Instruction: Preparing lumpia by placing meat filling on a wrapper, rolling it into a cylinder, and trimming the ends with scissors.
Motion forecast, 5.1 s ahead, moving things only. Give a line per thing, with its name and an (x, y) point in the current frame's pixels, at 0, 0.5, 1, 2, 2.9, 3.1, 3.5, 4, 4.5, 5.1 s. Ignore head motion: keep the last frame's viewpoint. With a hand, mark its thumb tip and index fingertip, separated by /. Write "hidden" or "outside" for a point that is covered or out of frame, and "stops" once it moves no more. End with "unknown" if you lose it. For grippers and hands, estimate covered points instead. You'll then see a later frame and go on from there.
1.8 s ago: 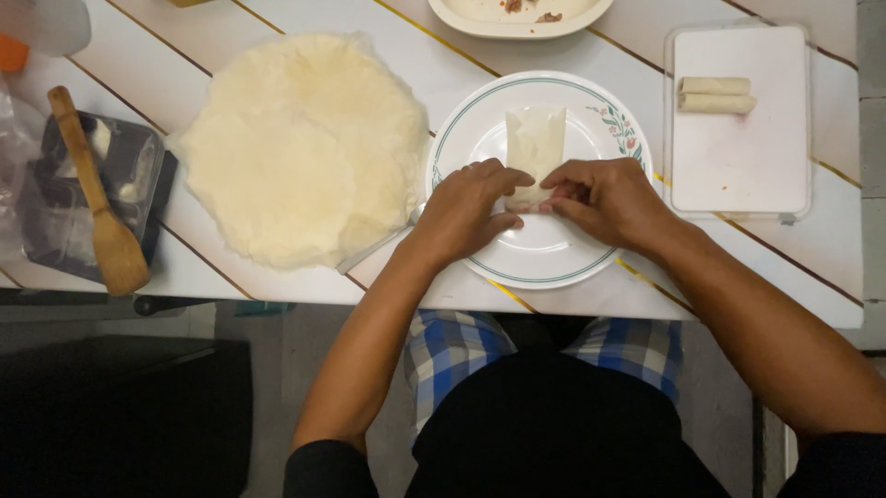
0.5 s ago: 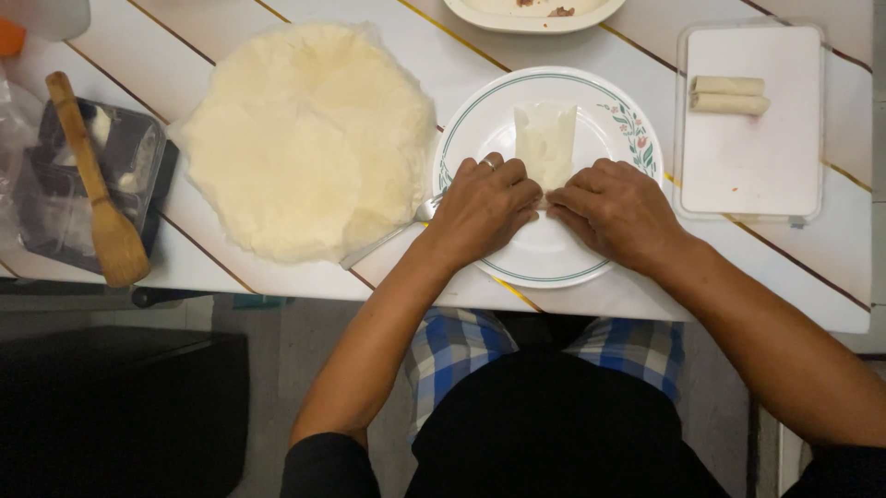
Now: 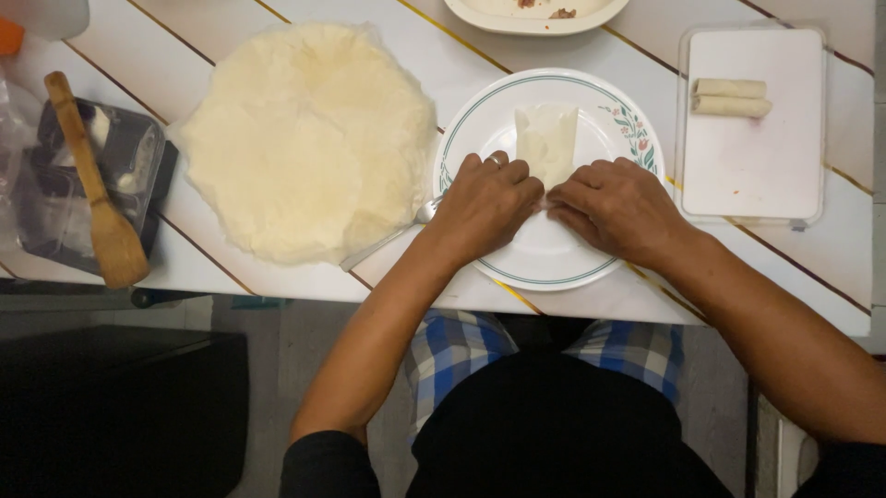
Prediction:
lumpia wrapper roll with filling: (545, 159) (547, 158) (548, 156) (547, 154) (547, 152) (547, 149) (547, 147) (547, 145) stops
left hand: (533, 203)/(535, 190) (533, 200)/(535, 189) (531, 200)/(536, 189) (529, 189)/(531, 183) (529, 182)/(530, 176) (527, 178)/(529, 173) (531, 184)/(537, 161) (534, 176)/(534, 166) (532, 170)/(535, 158) (531, 163)/(536, 152)
right hand: (558, 208)/(557, 200) (557, 211)/(559, 194) (560, 196)/(560, 190) (558, 192)/(557, 185) (562, 183)/(561, 174) (563, 182)/(563, 173) (561, 177)/(557, 170) (565, 176)/(564, 153) (559, 168)/(557, 163) (564, 167)/(561, 133)

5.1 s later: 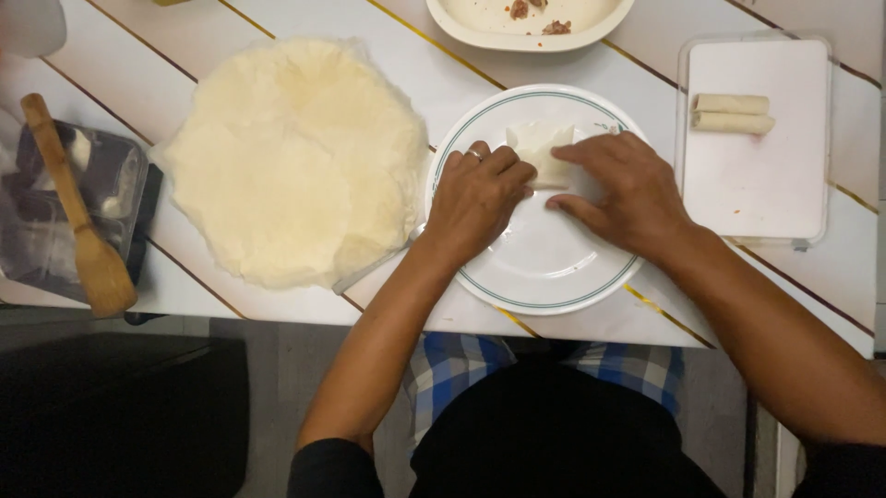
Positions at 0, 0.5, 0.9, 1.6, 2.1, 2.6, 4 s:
lumpia wrapper roll with filling: (543, 162) (541, 154) (541, 154) (546, 151) (541, 141) (541, 130) (539, 222)
left hand: (524, 185)/(529, 174) (526, 179)/(529, 168) (527, 171)/(530, 158) (529, 158)/(531, 151) (526, 148)/(528, 140) (528, 139)/(531, 127) (541, 233)/(552, 206)
right hand: (557, 191)/(554, 157) (553, 180)/(552, 173) (553, 174)/(555, 159) (558, 165)/(563, 145) (560, 145)/(562, 139) (556, 131)/(555, 128) (560, 224)/(547, 220)

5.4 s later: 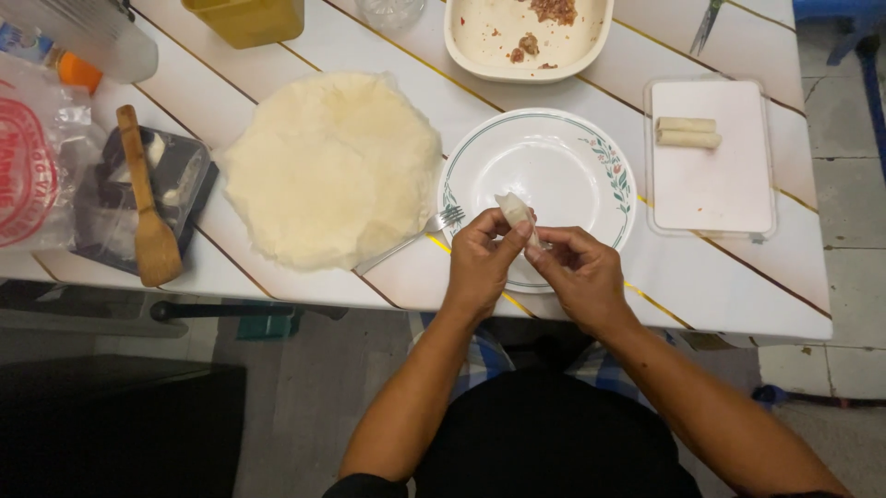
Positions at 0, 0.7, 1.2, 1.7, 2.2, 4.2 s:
lumpia wrapper roll with filling: (519, 219) (535, 257) (516, 229) (519, 234) (512, 229) (523, 199)
green-handled scissors: (710, 17) (710, 17) (710, 17) (710, 17) (710, 17) (743, 47)
left hand: (530, 222)/(526, 214) (538, 266)/(547, 260) (519, 224)/(521, 214) (517, 228)/(516, 221) (513, 224)/(513, 217) (522, 193)/(519, 190)
right hand: (527, 251)/(534, 231) (555, 258)/(559, 226) (548, 264)/(552, 232) (534, 267)/(542, 239) (551, 253)/(558, 224) (773, 42)/(783, 32)

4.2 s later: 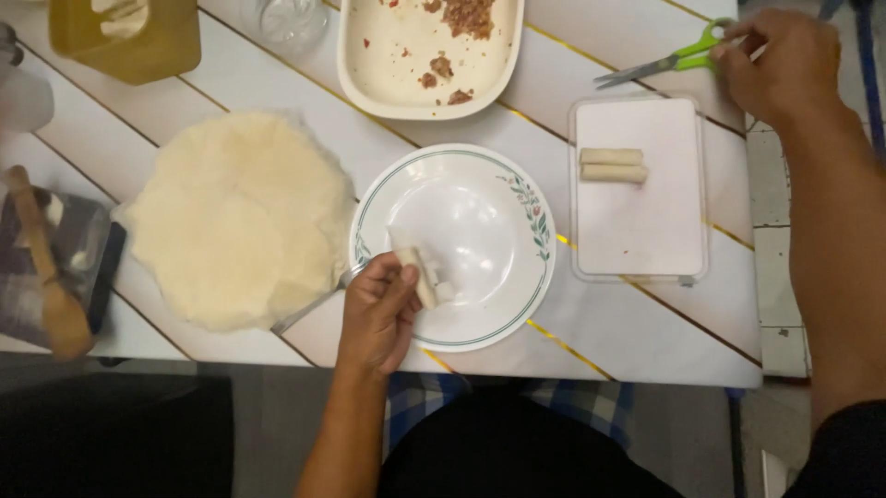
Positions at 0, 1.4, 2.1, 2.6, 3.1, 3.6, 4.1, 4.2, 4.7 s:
lumpia wrapper roll with filling: (417, 275) (399, 287) (459, 330) (489, 344) (514, 353) (538, 354) (544, 358) (546, 360) (548, 365)
green-handled scissors: (677, 61) (780, 236) (503, 471) (491, 491) (515, 485) (545, 486) (553, 496) outside (554, 476)
left hand: (414, 270)/(413, 264) (394, 291)/(395, 274) (453, 332)/(458, 312) (487, 340)/(493, 321) (516, 350)/(521, 331) (543, 353)/(545, 334) (547, 355)/(552, 341) stops
right hand: (713, 52)/(724, 39) (725, 239)/(731, 231) (532, 465)/(526, 403) (521, 468)/(520, 402) (532, 465)/(533, 404) (546, 470)/(547, 408) (544, 469)/(542, 417) (543, 468)/(541, 420) (540, 456)/(546, 400)

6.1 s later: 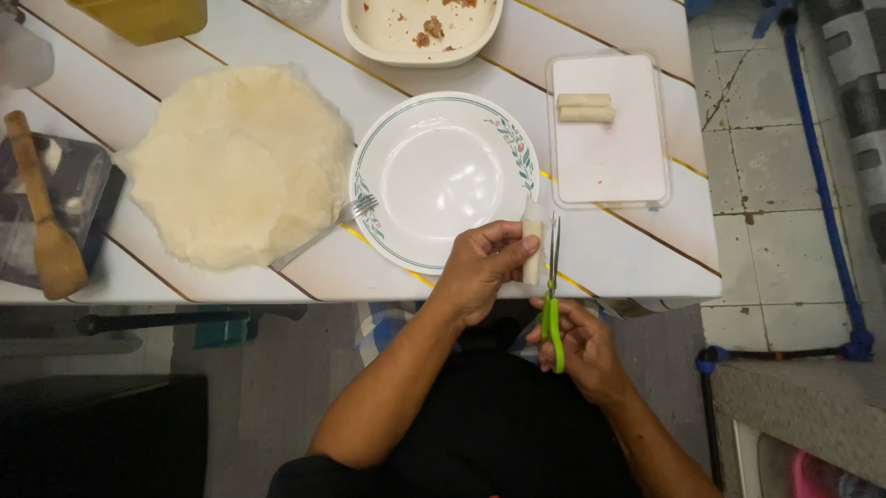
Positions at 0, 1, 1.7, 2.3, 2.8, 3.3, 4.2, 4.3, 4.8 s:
green-handled scissors: (551, 296) (558, 289) (548, 310) (541, 311) (539, 306) (540, 304) (546, 301) (544, 298) (542, 295)
left hand: (539, 241)/(540, 235) (534, 236)/(536, 233) (525, 228)/(527, 225) (524, 225)/(525, 220) (528, 233)/(529, 228) (530, 235)/(530, 232) (533, 249)/(534, 245) stops
right hand: (541, 345)/(536, 300) (545, 335)/(539, 297) (539, 360)/(536, 315) (534, 362)/(527, 316) (533, 356)/(525, 313) (526, 350)/(524, 313) (537, 349)/(529, 307) (537, 345)/(528, 305) (532, 344)/(526, 305)

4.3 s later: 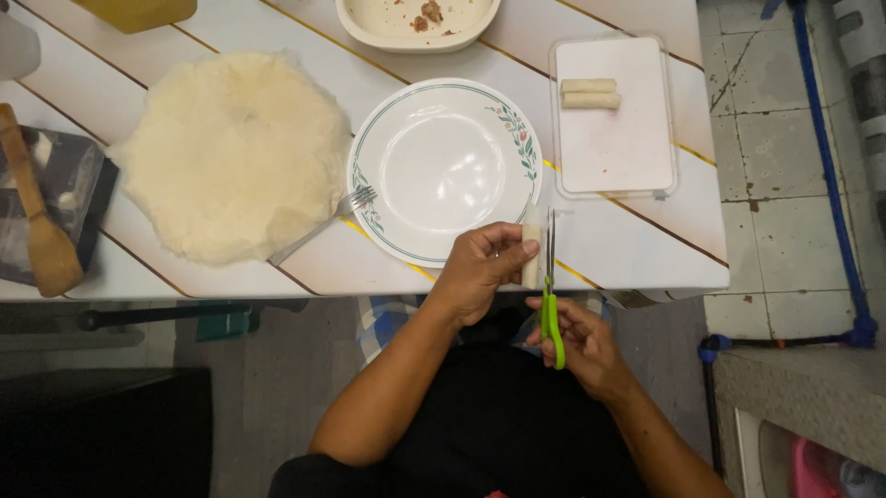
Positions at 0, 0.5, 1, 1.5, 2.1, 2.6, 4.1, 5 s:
lumpia wrapper roll with filling: (530, 255) (533, 257) (531, 257) (526, 261) (494, 275) (485, 275) stops
green-handled scissors: (548, 292) (546, 288) (545, 288) (548, 287) (559, 315) (548, 335) (534, 330) (534, 330)
left hand: (538, 245)/(538, 239) (540, 245)/(540, 241) (538, 244)/(540, 243) (535, 252)/(535, 247) (506, 271)/(516, 265) (494, 273)/(505, 257) (495, 274)/(506, 262) (491, 268)/(503, 264)
right hand: (540, 340)/(532, 299) (535, 339)/(529, 299) (531, 336)/(527, 298) (531, 336)/(530, 298) (558, 369)/(542, 330) (553, 393)/(534, 350) (537, 384)/(520, 347) (535, 383)/(518, 342)

